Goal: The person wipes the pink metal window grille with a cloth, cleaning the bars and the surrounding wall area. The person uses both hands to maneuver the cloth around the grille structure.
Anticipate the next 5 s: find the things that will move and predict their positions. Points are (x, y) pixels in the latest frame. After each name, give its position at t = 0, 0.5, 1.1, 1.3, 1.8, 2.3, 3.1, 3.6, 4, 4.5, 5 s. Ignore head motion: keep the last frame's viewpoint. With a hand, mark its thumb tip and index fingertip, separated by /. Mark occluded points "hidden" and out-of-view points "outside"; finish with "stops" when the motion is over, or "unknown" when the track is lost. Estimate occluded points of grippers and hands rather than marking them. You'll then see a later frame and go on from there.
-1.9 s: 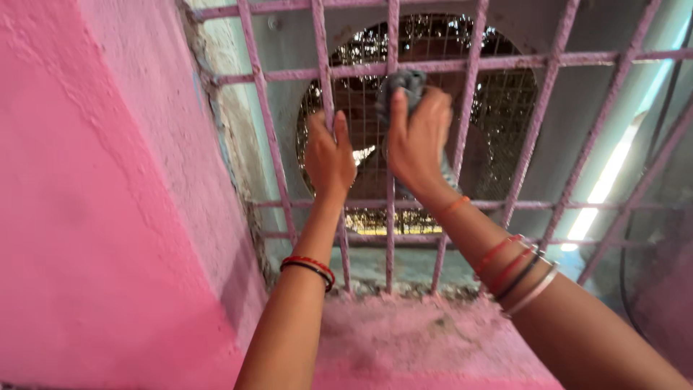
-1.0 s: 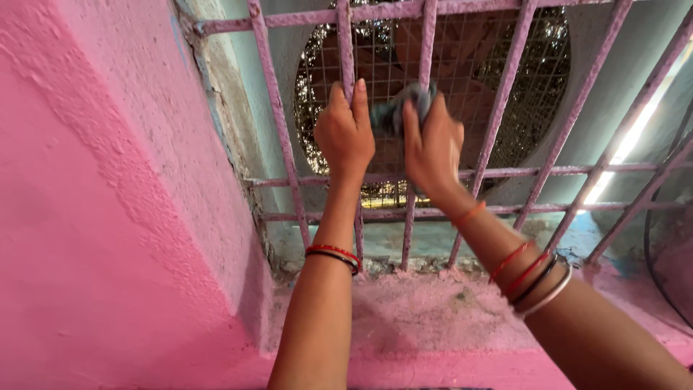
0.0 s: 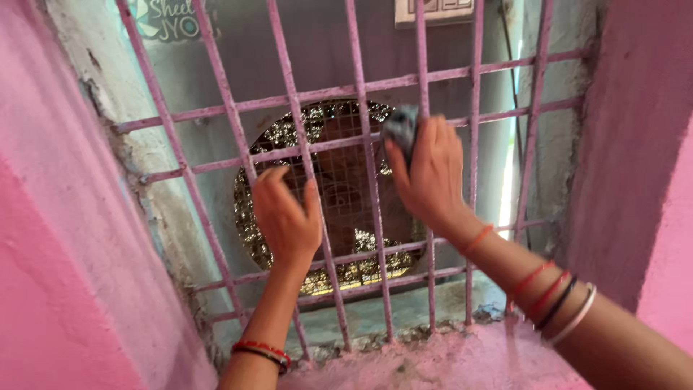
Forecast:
grey-blue striped cloth: (402, 130) (418, 29) (436, 45) (434, 52) (421, 36) (548, 13) outside (521, 72) (438, 57) outside (443, 89)
left hand: (312, 181)/(285, 168) (368, 59)/(345, 34) (375, 60)/(350, 40) (374, 65)/(350, 47) (359, 51)/(323, 26) (482, 41)/(452, 5) (458, 28)/(443, 43) (479, 91)/(454, 43) (401, 12)/outside outside/(380, 9) (419, 76)/(383, 39)
right hand: (393, 145)/(415, 128) (403, 43)/outside (399, 44)/(415, 29) (398, 53)/(411, 42) (386, 36)/(392, 19) outside outside (531, 25)/outside outside outside (443, 45)/(467, 29)

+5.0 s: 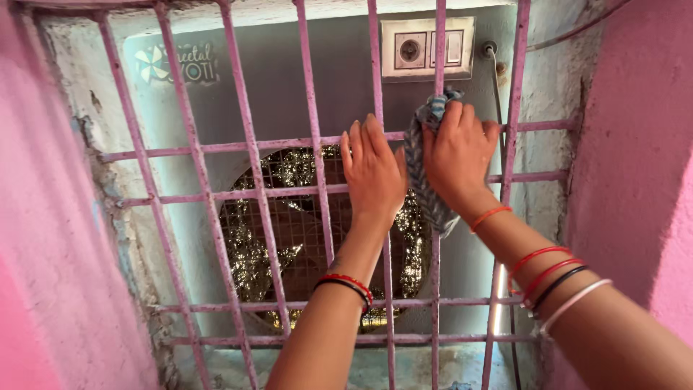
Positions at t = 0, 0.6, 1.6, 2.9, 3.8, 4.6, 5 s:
grey-blue striped cloth: (427, 163) (372, 131) (454, 244) (477, 118) (454, 270) (451, 264) (526, 308)
left hand: (403, 149)/(372, 117) (341, 106)/(302, 79) (366, 135)/(328, 102) (462, 106)/(443, 67) (461, 315)/(452, 290) (464, 316)/(457, 283) (473, 330)/(459, 292)
right hand: (427, 125)/(449, 114) (370, 66)/(396, 51) (427, 193)/(425, 182) (497, 38)/(504, 43) (474, 304)/(471, 274) (474, 287)/(469, 263) (530, 318)/(547, 282)

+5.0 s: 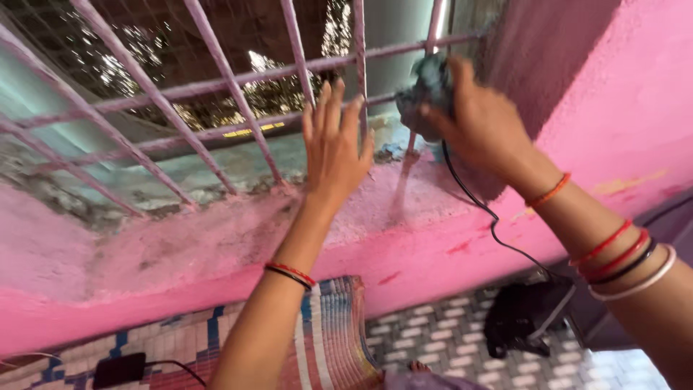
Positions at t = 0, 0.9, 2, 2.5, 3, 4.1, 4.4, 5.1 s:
grey-blue striped cloth: (427, 95) (385, 125) (387, 111) (386, 116) (376, 103) (386, 175) (346, 136) (350, 157)
left hand: (375, 125)/(362, 88) (361, 95)/(339, 72) (362, 99)/(352, 68) (360, 91)/(346, 68) (364, 87)/(345, 66) (343, 180)/(312, 159) (339, 167)/(316, 154) (337, 177)/(320, 158)
right hand: (428, 106)/(452, 62) (381, 106)/(380, 94) (392, 82)/(386, 58) (379, 106)/(384, 81) (364, 75)/(363, 52) (393, 168)/(409, 150) (345, 137)/(369, 118) (350, 143)/(365, 134)

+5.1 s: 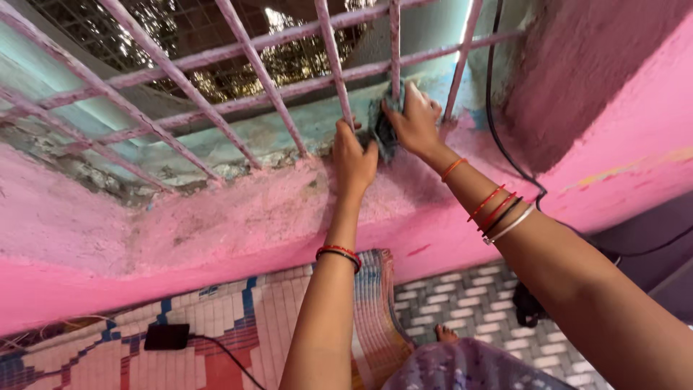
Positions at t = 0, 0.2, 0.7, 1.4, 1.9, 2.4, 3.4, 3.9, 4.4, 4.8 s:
grey-blue striped cloth: (384, 119) (379, 110) (382, 134) (377, 121) (379, 112) (377, 126) (432, 103) (470, 136) (447, 61) (428, 46)
left hand: (371, 142)/(352, 122) (377, 145)/(348, 125) (378, 149)/(351, 126) (384, 144)/(348, 125) (382, 140)/(352, 122) (385, 143)/(349, 122) (412, 117)/(383, 102) (458, 149)/(456, 119) (481, 74)/(464, 45) (456, 30)/(453, 37)
right hand: (385, 103)/(400, 92) (386, 93)/(397, 82) (393, 137)/(407, 115) (386, 110)/(401, 94) (390, 104)/(404, 86) (395, 126)/(408, 100) (443, 112)/(458, 85) (461, 141)/(475, 123) (455, 150)/(464, 127) (445, 150)/(452, 138)

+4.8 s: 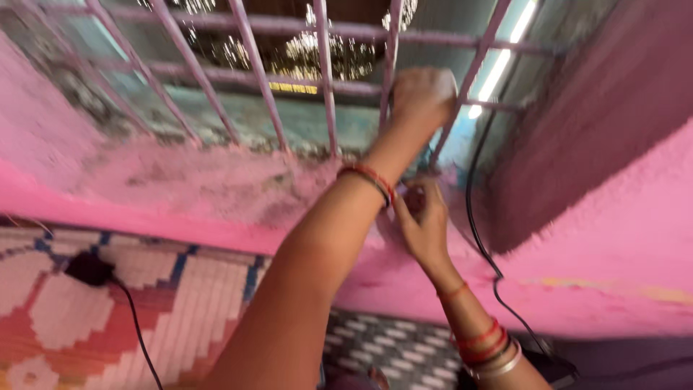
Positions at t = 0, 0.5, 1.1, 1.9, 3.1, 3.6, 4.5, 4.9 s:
grey-blue striped cloth: (417, 92) (428, 105) (336, 124) (337, 101) (399, 143) (387, 110) (345, 84) (350, 158)
left hand: (447, 86)/(443, 92) (405, 151)/(417, 128) (307, 147)/(298, 119) (302, 95)/(300, 73) (369, 147)/(355, 103) (343, 140)/(348, 103) (310, 93)/(309, 72) (317, 178)/(316, 127)
right hand: (397, 197)/(409, 188) (377, 215)/(393, 184) (323, 158)/(339, 108) (327, 117)/(335, 69) (372, 148)/(377, 122) (378, 145)/(393, 102) (338, 98)/(339, 75) (348, 194)/(351, 149)

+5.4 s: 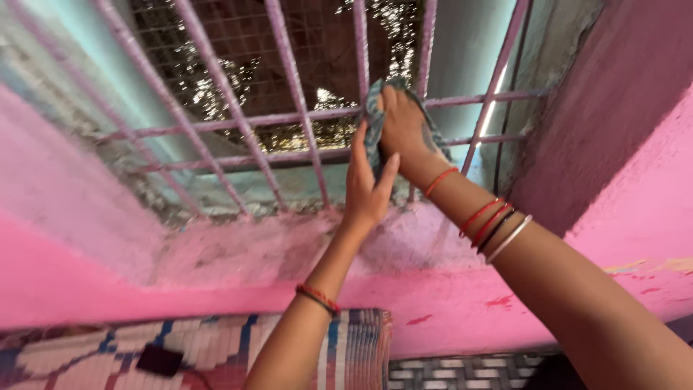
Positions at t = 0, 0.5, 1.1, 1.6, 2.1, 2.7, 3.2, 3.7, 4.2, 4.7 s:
grey-blue striped cloth: (388, 117) (373, 104) (457, 94) (443, 86) (452, 121) outside (408, 68) (399, 13) (413, 59) outside
left hand: (396, 155)/(365, 120) (386, 163)/(358, 133) (496, 154)/(450, 90) (493, 131)/(433, 82) (473, 187)/(447, 133) (353, 1)/(353, 13) (359, 1)/(364, 21) (357, 10)/(366, 30) (360, 2)/(369, 23) outside
right hand: (374, 117)/(377, 100) (369, 121)/(366, 93) (443, 132)/(451, 91) (422, 131)/(438, 88) (444, 164)/(471, 122) outside (406, 54)/(419, 56) outside (406, 61)/(425, 55) outside

